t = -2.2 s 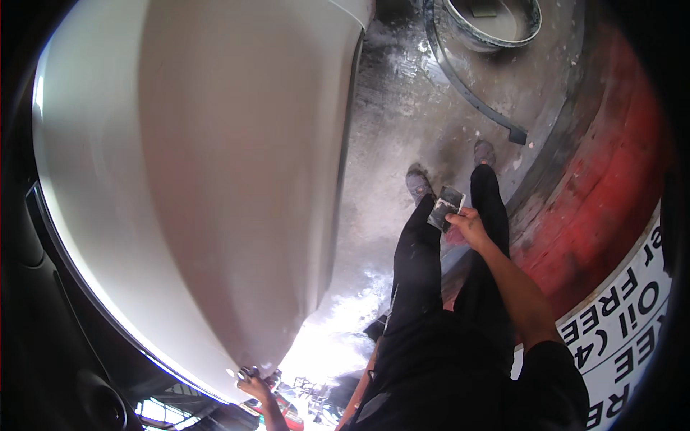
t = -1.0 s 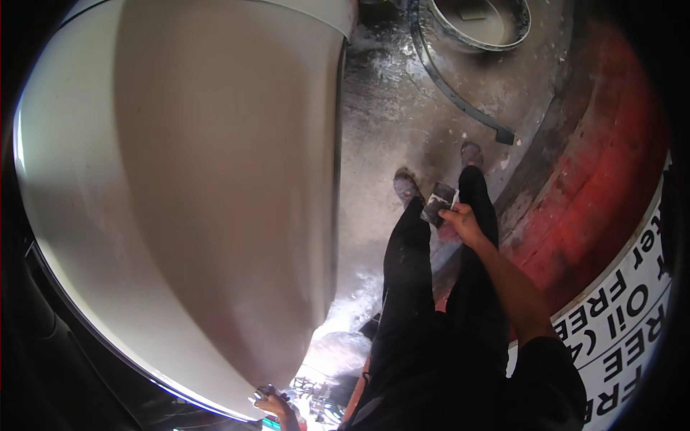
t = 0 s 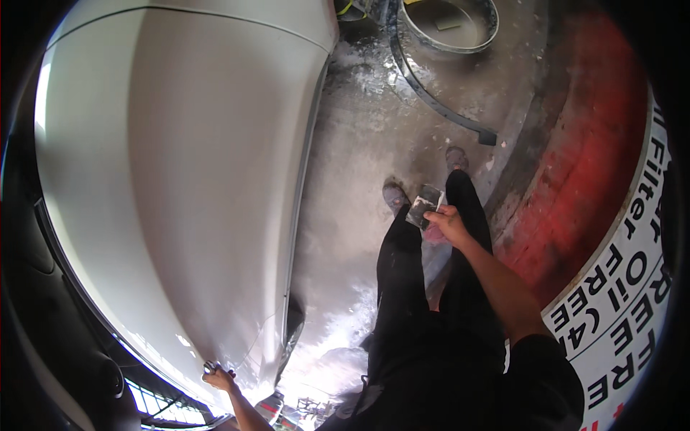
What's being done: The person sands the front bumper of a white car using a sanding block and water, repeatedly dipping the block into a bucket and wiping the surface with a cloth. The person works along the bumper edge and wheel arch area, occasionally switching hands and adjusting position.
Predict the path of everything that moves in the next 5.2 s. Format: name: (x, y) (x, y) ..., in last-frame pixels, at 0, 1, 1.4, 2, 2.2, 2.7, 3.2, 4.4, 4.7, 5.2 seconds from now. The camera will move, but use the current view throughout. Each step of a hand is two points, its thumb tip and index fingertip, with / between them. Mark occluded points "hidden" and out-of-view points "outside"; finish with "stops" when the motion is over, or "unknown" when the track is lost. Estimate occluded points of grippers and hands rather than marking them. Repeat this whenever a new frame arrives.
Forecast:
white car door with side mirror: (167, 215) (134, 310) (134, 310) (134, 310) (134, 310) (134, 310) (193, 250) (184, 232) (195, 243) (211, 265)
dark sanding block with pink cloth: (427, 208) (445, 196) (457, 188) (471, 188) (464, 191) (461, 191) (430, 198) (439, 201) (437, 199) (437, 195)
left hand: (215, 363)/(210, 368) (319, 285)/(290, 266) unknown
right hand: (426, 213)/(424, 215) (444, 203)/(445, 207) (456, 197)/(457, 199) (461, 196)/(464, 202) (462, 200)/(465, 207) (456, 200)/(458, 202) (429, 210)/(425, 206) (440, 208)/(436, 204) (436, 207)/(433, 206) (438, 203)/(438, 205)

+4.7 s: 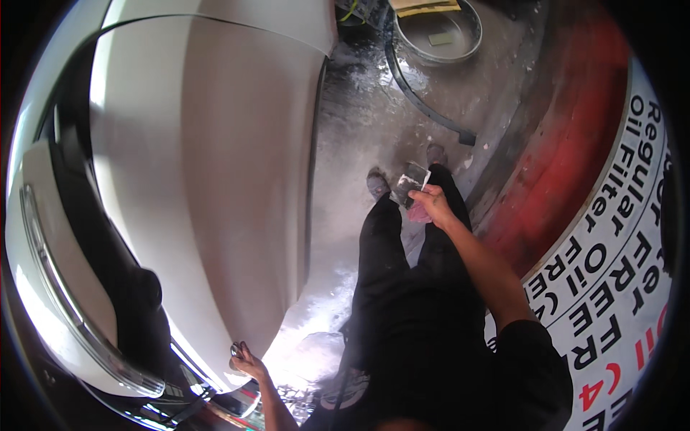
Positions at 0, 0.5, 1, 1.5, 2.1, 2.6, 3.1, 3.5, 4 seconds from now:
white car door with side mirror: (205, 205) (222, 218) (196, 201) (189, 191) (226, 211) (280, 318) (299, 281) (307, 260) (322, 167)
dark sanding block with pink cloth: (412, 185) (412, 181) (413, 183) (414, 189) (438, 157) (438, 128) (412, 142) (435, 38) outside
left hand: (240, 343)/(241, 346) (240, 339)/(242, 347) (206, 315)/(204, 326) (204, 313)/(201, 318) (231, 331)/(232, 340) (291, 355)/(295, 367) (326, 359)/(331, 375) (327, 365)/(328, 377) (331, 362)/(329, 381)
right hand: (411, 192)/(409, 191) (412, 187)/(413, 190) (411, 192)/(408, 189) (412, 194)/(412, 196) (436, 165)/(433, 162) (437, 137)/(443, 143) (390, 130)/(396, 127) (443, 51)/(445, 54) (491, 3)/(496, 5)

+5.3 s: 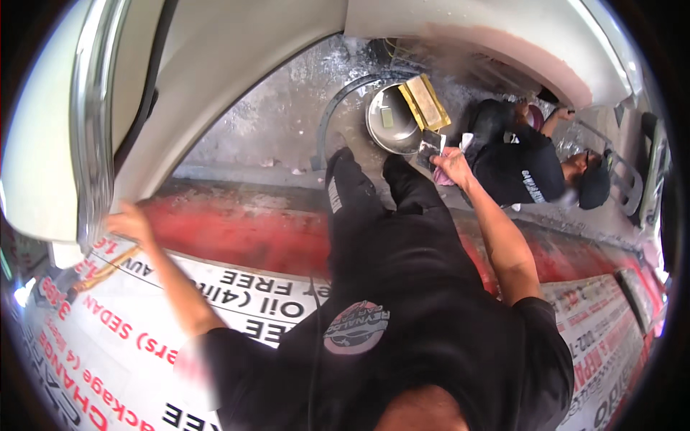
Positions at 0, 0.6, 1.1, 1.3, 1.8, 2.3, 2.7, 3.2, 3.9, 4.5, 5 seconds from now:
white car door with side mirror: (178, 97) (220, 41) (220, 41) (220, 41) (210, 36) (234, 34) (239, 56) (246, 61) (243, 64) (252, 63) (252, 63)
dark sanding block with pink cloth: (432, 149) (394, 137) (386, 119) hidden hidden hidden hidden hidden hidden hidden hidden
left hand: (136, 188)/(118, 201) (377, 213)/(377, 205) (378, 135)/(375, 110) (311, 88)/(317, 81) (199, 113)/(204, 93) (205, 112)/(206, 92) (213, 119)/(209, 99) (219, 128)/(215, 108) (218, 126)/(216, 108) (337, 52)/(334, 40) (356, 37)/(352, 30)
right hand: (436, 160)/(440, 165) (398, 144)/(402, 146) (389, 125)/(392, 125) (390, 124)/(392, 126) (395, 120)/(396, 120) (375, 87)/(365, 74) (358, 38)/(356, 29) (358, 38)/(358, 30) stops

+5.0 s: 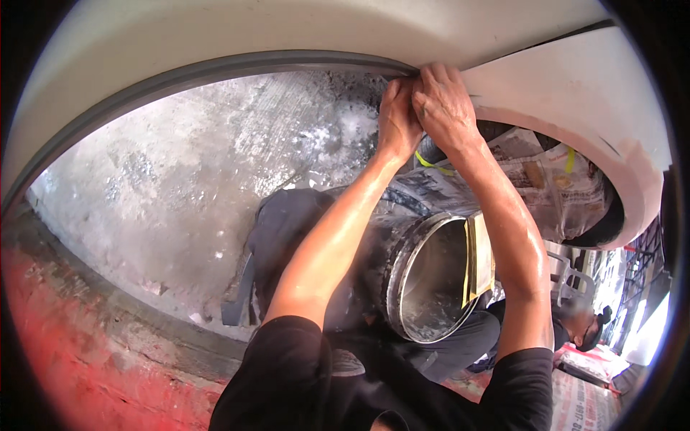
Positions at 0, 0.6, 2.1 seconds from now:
white car door with side mirror: (205, 25) (202, 8) hidden
left hand: (419, 100)/(420, 86) (117, 93)/(154, 57) (60, 248)/(67, 201)
right hand: (417, 99)/(424, 97) (421, 173)/(409, 153) (469, 89)/(455, 58)

